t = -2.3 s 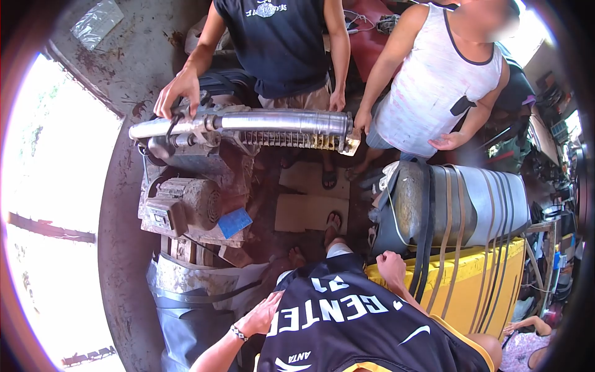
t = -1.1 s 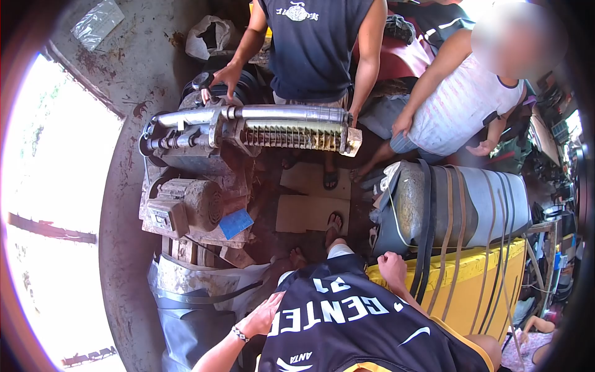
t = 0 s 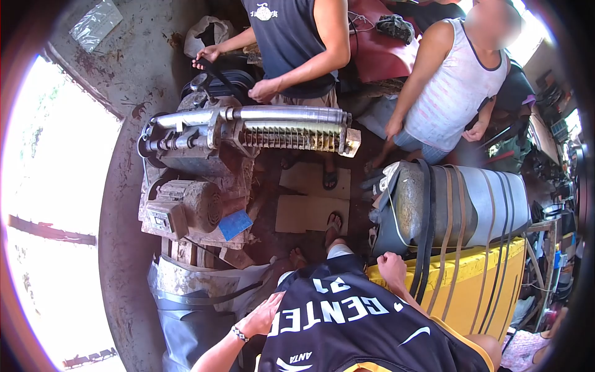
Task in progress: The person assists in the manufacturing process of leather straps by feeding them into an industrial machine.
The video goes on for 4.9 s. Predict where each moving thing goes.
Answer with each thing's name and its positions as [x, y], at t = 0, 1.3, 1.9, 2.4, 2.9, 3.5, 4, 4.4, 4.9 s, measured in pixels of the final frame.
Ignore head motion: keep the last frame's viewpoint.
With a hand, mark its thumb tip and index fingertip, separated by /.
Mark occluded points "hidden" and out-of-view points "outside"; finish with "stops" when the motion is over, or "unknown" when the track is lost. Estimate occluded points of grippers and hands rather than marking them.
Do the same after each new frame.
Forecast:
left hand: [283, 322]/[288, 297] [283, 318]/[290, 291] [284, 306]/[291, 281] [281, 316]/[288, 291] stops

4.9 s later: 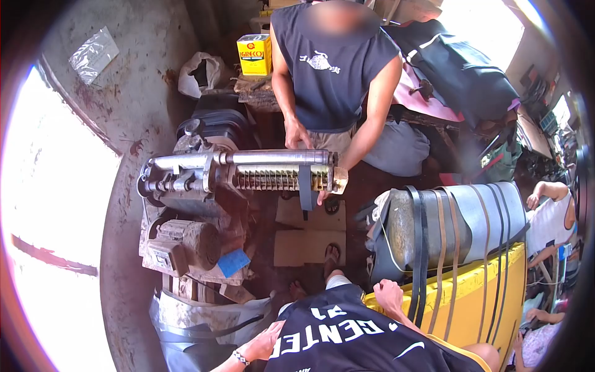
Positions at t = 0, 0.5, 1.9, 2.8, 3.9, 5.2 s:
black leather strap: [305, 189] [305, 189] [305, 189] [305, 189] [305, 189] [318, 204]
left hand: [282, 345]/[286, 323] [284, 345]/[286, 320] [292, 367]/[287, 332] [264, 317]/[248, 295] [262, 295]/[256, 286] [271, 284]/[268, 277]
right hand: [379, 284]/[381, 288] [378, 284]/[381, 287] [383, 277]/[389, 278] [353, 245]/[354, 240] [334, 230]/[338, 226] [317, 236]/[321, 234]

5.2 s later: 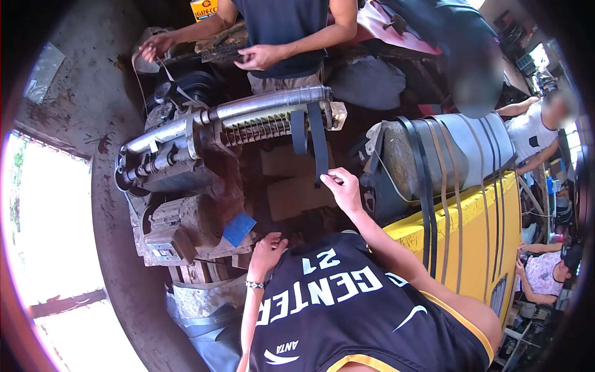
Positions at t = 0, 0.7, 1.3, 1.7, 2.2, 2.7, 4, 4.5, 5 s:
black leather strap: [319, 144] [323, 170] [324, 181] [320, 207] [310, 245] [316, 163] [358, 256] [323, 326] outside
left hand: [286, 241]/[279, 235] [312, 195]/[318, 195] [322, 229]/[321, 229] [313, 252]/[313, 249] [289, 247]/[286, 243] [296, 268]/[295, 265] [318, 276]/[369, 268] outside/[321, 341] outside
right hand: [324, 178]/[327, 175] [325, 226]/[330, 221] [345, 229]/[347, 221] [331, 235]/[325, 227] [315, 238]/[297, 228] [300, 175]/[301, 169] [377, 212]/[339, 236] [373, 300]/[328, 328] outside

